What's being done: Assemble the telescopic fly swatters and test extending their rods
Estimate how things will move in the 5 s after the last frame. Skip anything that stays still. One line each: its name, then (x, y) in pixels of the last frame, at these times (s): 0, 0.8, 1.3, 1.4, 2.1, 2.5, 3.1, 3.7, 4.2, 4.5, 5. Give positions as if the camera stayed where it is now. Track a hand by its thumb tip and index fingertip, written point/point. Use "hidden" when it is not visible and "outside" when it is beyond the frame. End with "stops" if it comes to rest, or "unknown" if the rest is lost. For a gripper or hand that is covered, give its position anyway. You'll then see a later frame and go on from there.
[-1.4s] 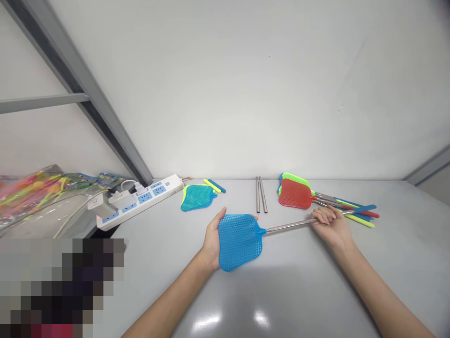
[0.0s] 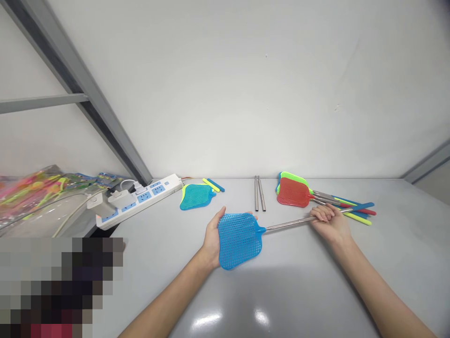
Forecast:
left hand: (227, 209)/(252, 214) (225, 208)/(253, 211) (225, 209)/(252, 212) (225, 209)/(252, 212) (228, 210)/(253, 212) (235, 215)/(254, 216) stops
right hand: (324, 206)/(333, 216) (331, 206)/(337, 217) (334, 206)/(339, 217) (334, 207)/(340, 217) (334, 206)/(340, 216) (331, 205)/(339, 216) (332, 205)/(340, 216) (328, 206)/(335, 217) (324, 206)/(330, 220) (317, 207)/(324, 222) (307, 208)/(314, 223)

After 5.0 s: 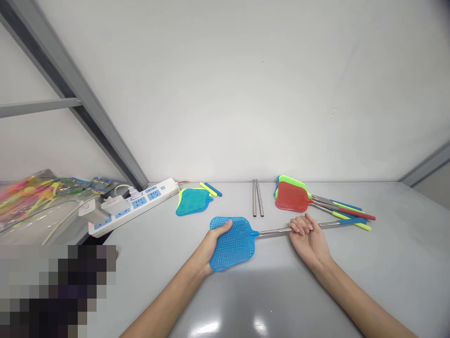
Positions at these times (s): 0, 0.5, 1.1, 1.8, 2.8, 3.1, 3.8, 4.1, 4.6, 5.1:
blue telescopic fly swatter: (266, 233) (268, 235) (262, 231) (264, 238) (241, 230) (243, 239) (239, 241) (243, 246) (242, 248) (245, 253)
left hand: (233, 223)/(243, 224) (237, 224)/(244, 227) (232, 220)/(230, 210) (234, 223)/(228, 221) (240, 236)/(238, 235) (237, 239)/(236, 249) (237, 239)/(238, 251) (241, 245)/(243, 257) (243, 251)/(248, 260) (247, 259)/(253, 265)
right hand: (306, 214)/(312, 230) (294, 217)/(301, 232) (283, 217)/(274, 237) (277, 226)/(279, 257) (286, 217)/(292, 237) (283, 225)/(292, 249) (280, 228)/(286, 254) (277, 229)/(283, 259) (273, 233)/(276, 267) (271, 233)/(270, 277)

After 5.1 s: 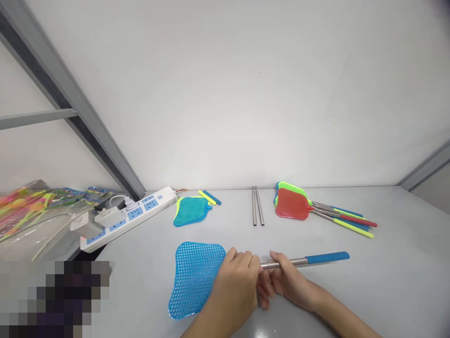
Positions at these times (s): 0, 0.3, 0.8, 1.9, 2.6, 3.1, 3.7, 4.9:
blue telescopic fly swatter: (246, 268) (247, 269) (251, 257) (252, 264) (253, 267) (255, 271) (258, 275) (264, 260)
left hand: (249, 274)/(255, 280) (250, 278)/(257, 282) (257, 261)/(257, 264) (245, 266)/(250, 278) (243, 271)/(250, 283) (245, 276)/(252, 287) (250, 286)/(259, 290) (260, 266)/(261, 259)
right hand: (273, 245)/(274, 295) (272, 246)/(267, 301) (271, 243)/(281, 268) (284, 238)/(300, 260) (277, 245)/(287, 275) (274, 245)/(281, 280) (270, 253)/(282, 286) (280, 236)/(291, 259)

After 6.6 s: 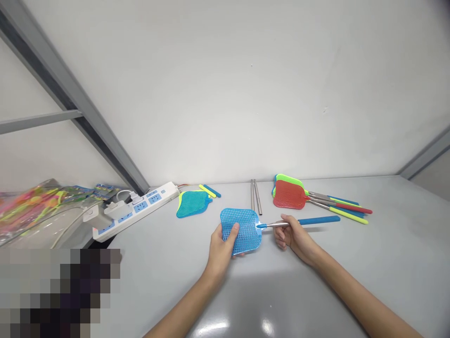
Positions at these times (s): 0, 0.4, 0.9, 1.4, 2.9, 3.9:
blue telescopic fly swatter: (269, 225) (270, 220) (267, 222) (265, 221) (318, 198) (310, 206)
left hand: (239, 223)/(240, 225) (231, 222)/(231, 219) (225, 226)/(226, 220) (219, 220)/(220, 210) (229, 221)/(234, 225) (231, 222)/(236, 227)
right hand: (282, 215)/(285, 238) (281, 216)/(280, 228) (278, 218)/(281, 226) (277, 220)/(280, 225) (324, 201)/(324, 200) (317, 205)/(312, 203)

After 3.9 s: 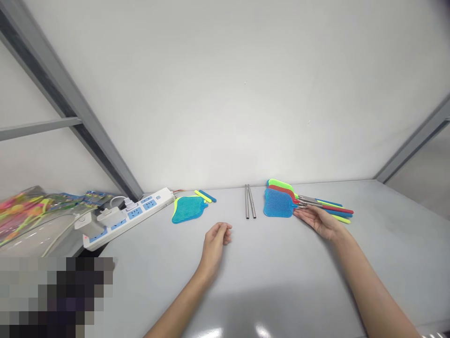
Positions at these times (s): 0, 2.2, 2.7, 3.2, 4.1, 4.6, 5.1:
blue mesh swatter head: (189, 208) (189, 208) (189, 208) (189, 208) (191, 202) (209, 209) (208, 210)
silver telescopic metal rod: (252, 201) (252, 201) (252, 201) (252, 201) (257, 194) (247, 212) (244, 216)

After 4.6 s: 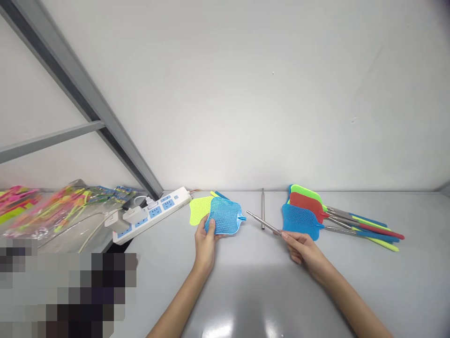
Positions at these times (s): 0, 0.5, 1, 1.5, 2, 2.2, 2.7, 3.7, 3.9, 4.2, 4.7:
blue mesh swatter head: (225, 216) (225, 216) (224, 215) (222, 217) (222, 216) (222, 216) (226, 219) (223, 243) (224, 243) (224, 243) (216, 244)
silver telescopic metal rod: (266, 223) (263, 227) (263, 232) (261, 235) (262, 235) (263, 234) (266, 237) (267, 254) stops
left hand: (214, 221)/(213, 214) (213, 220)/(208, 210) (212, 220)/(207, 209) (208, 219)/(207, 208) (211, 219)/(207, 208) (212, 220)/(206, 208) (216, 224)/(208, 211) (227, 237)/(227, 236) (230, 240)/(231, 239) (228, 238)/(230, 235) (231, 241)/(231, 234)
right hand: (284, 235)/(275, 237) (284, 238)/(275, 237) (284, 242)/(275, 246) (282, 244)/(274, 244) (283, 244)/(274, 244) (283, 245)/(275, 248) (285, 246)/(291, 263) (283, 260)/(290, 275) (284, 259)/(295, 276) (286, 256)/(284, 268) (283, 255)/(282, 268)

